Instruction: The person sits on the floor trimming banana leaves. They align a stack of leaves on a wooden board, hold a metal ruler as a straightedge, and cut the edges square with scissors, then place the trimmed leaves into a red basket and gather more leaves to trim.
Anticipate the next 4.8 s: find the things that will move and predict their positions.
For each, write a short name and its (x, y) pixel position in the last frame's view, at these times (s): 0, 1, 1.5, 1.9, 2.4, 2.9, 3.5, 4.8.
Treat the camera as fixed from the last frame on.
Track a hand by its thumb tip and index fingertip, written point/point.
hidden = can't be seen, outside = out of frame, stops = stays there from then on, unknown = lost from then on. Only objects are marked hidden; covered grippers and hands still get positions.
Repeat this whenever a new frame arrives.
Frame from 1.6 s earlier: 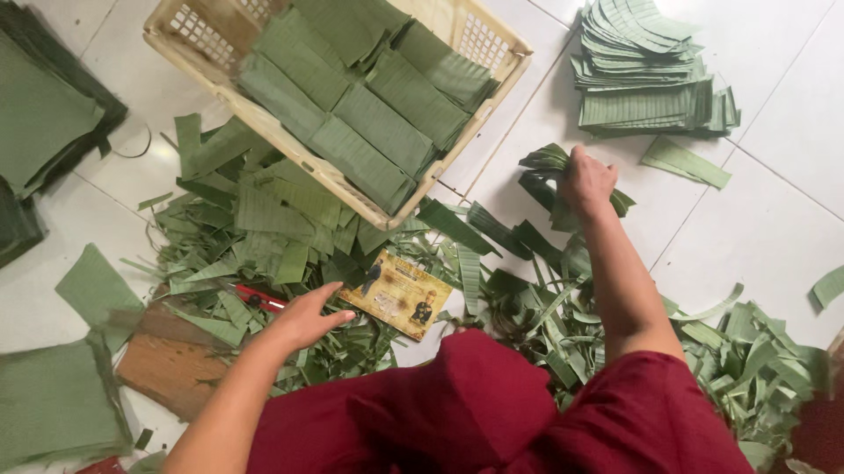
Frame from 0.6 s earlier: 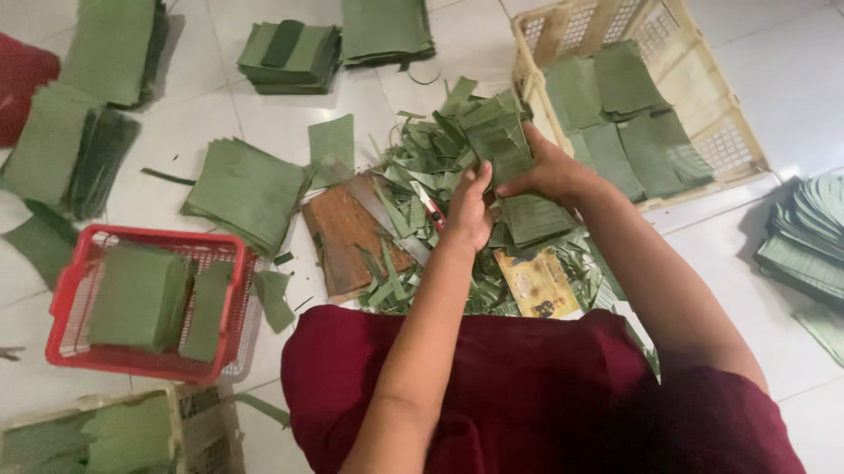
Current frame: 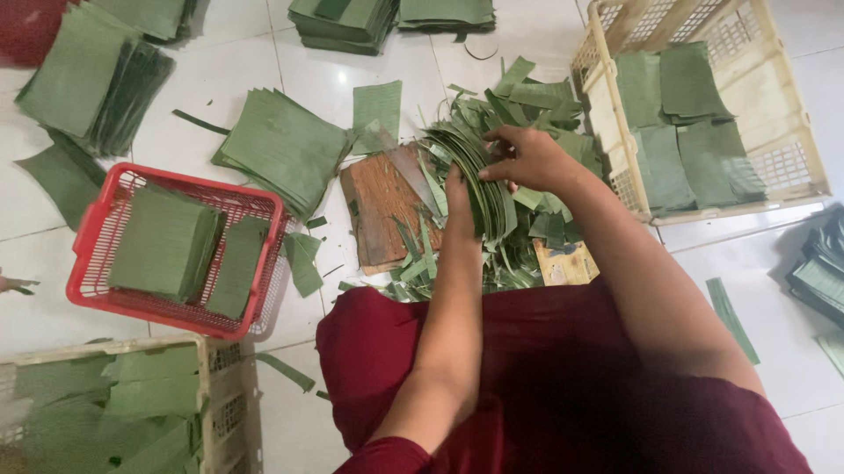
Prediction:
stack of narrow banana leaf strips: (477, 176) (463, 176) (458, 165) (462, 166) (464, 176) stops
left hand: (461, 151)/(488, 144) (453, 160)/(475, 144) (438, 150)/(465, 135) (444, 155)/(470, 146) (433, 155)/(451, 143) (441, 162)/(460, 152) (439, 167)/(464, 157) (439, 171)/(458, 164)
right hand: (489, 174)/(489, 141) (472, 190)/(473, 142) (476, 169)/(461, 130) (486, 169)/(493, 140) (529, 125)/(530, 127) (506, 159)/(522, 115) (491, 190)/(495, 146) (510, 166)/(503, 150)

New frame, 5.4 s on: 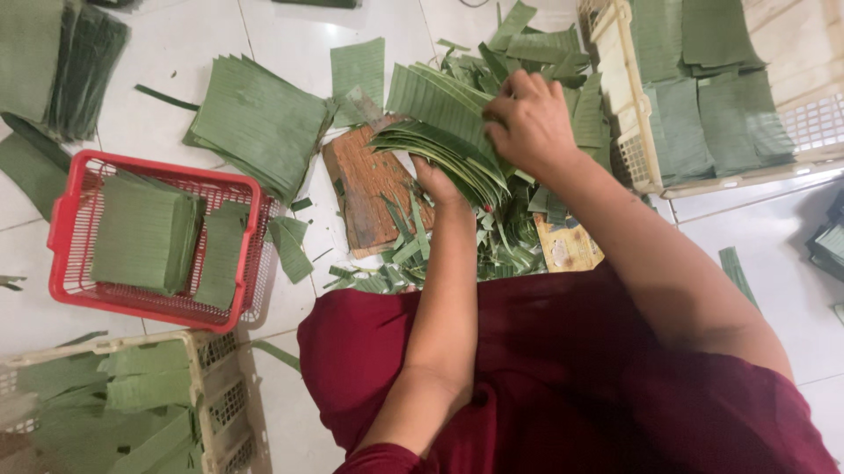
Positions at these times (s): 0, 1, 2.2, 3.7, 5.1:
left hand: (408, 139)/(429, 130) (400, 138)/(426, 117) (394, 137)/(417, 117) (397, 140)/(428, 117) (404, 139)/(429, 118)
right hand: (493, 128)/(490, 117) (467, 124)/(473, 112) (477, 123)/(471, 110) (455, 157)/(452, 124) (476, 129)/(467, 115)

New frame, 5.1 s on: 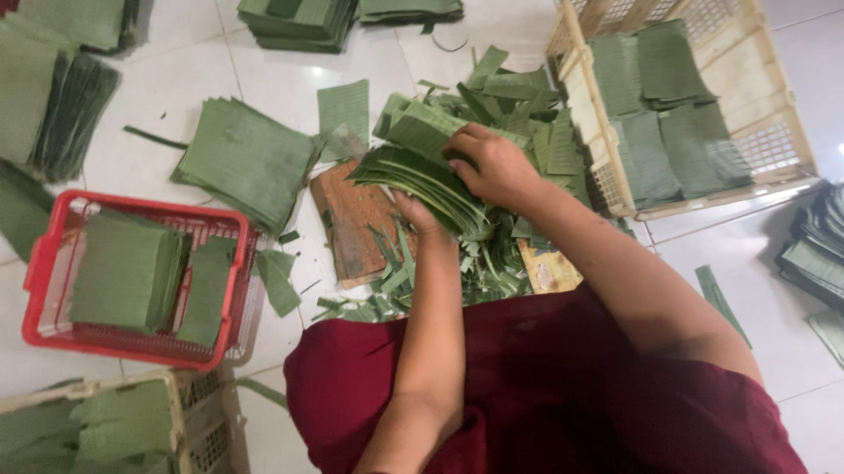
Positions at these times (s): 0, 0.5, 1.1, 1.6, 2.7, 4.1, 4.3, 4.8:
right hand: (457, 166)/(448, 153) (455, 170)/(444, 151) (442, 185)/(443, 162) (442, 191)/(442, 161) (437, 197)/(440, 161) (452, 169)/(453, 164) (513, 114)/(517, 114) (448, 178)/(440, 155)

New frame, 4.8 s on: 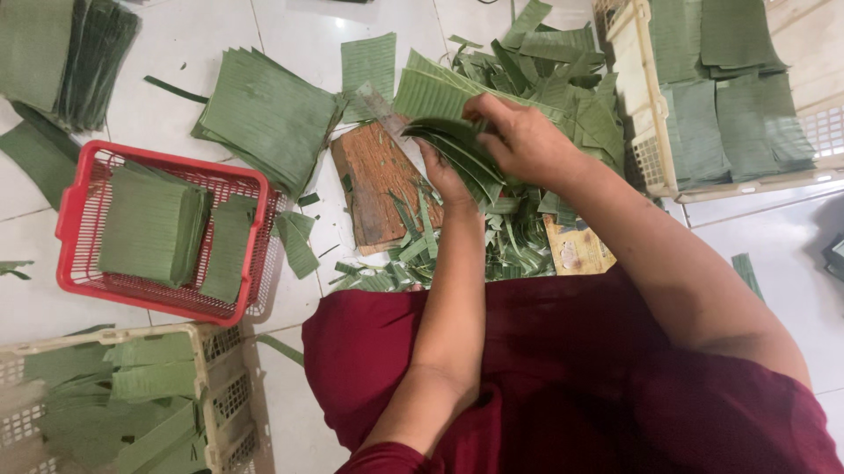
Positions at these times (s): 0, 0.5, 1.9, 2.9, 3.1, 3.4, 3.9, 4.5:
stack of narrow banana leaf strips: (458, 125) (457, 119) (453, 114) (461, 117) (461, 103) (413, 74) (380, 184) (387, 183)
left hand: (418, 140)/(442, 117) (421, 140)/(445, 113) (443, 131)/(448, 119) (458, 128)/(459, 121) (462, 108)/(457, 105) (399, 8)/(366, 10) (370, 164)/(361, 163) (380, 173)/(340, 170)
right hand: (481, 141)/(473, 115) (486, 152)/(487, 145) (492, 138)/(486, 114) (499, 147)/(503, 109) (492, 138)/(497, 102) (531, 86)/(556, 32) (545, 117)/(565, 62) (516, 131)/(541, 67)

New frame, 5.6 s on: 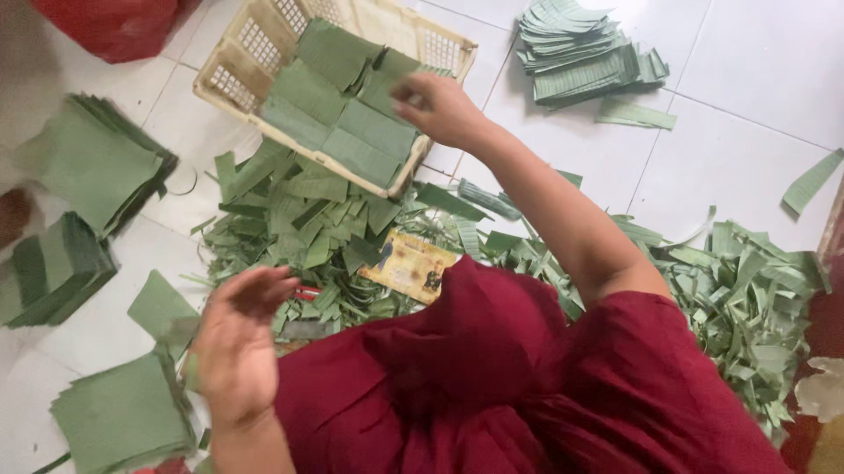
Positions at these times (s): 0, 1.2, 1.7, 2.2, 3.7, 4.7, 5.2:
fanned stack of banana leaf pieces: (567, 34) (563, 40) (563, 26) (600, 5) (239, 246) (180, 276) (146, 300)
left hand: (238, 319)/(258, 273) (497, 227)/(465, 171) (498, 225)/(465, 171) (503, 215)/(466, 162) (190, 276)/(210, 238) (184, 294)/(184, 267) (154, 346)/(155, 295)
right hand: (401, 111)/(399, 97) (564, 99)/(559, 31) (563, 53)/(569, 27) (601, 1)/outside (175, 243)/(184, 197) (178, 292)/(162, 268) (187, 326)/(133, 290)

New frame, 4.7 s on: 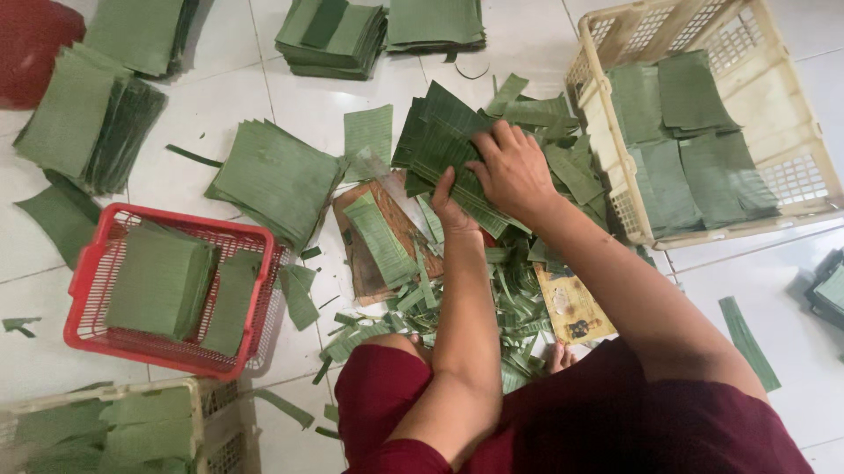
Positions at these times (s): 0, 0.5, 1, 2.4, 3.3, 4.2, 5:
fanned stack of banana leaf pieces: (462, 151) (436, 147) (449, 160) (450, 182) (452, 187) (441, 206) (352, 184)
small bunch of banana leaf pieces: hidden hidden hidden hidden hidden (514, 168) (487, 150)
left hand: (446, 165)/(457, 144) (398, 180)/(426, 144) (457, 168)/(452, 149) (467, 180)/(452, 165) (469, 189)/(463, 182) (448, 199)/(442, 191) (351, 182)/(347, 178)
right hand: (466, 166)/(476, 138) (459, 200)/(458, 138) (479, 156)/(480, 136) (479, 188)/(473, 142) (482, 173)/(479, 144) (516, 178)/(536, 152) (487, 164)/(502, 137)

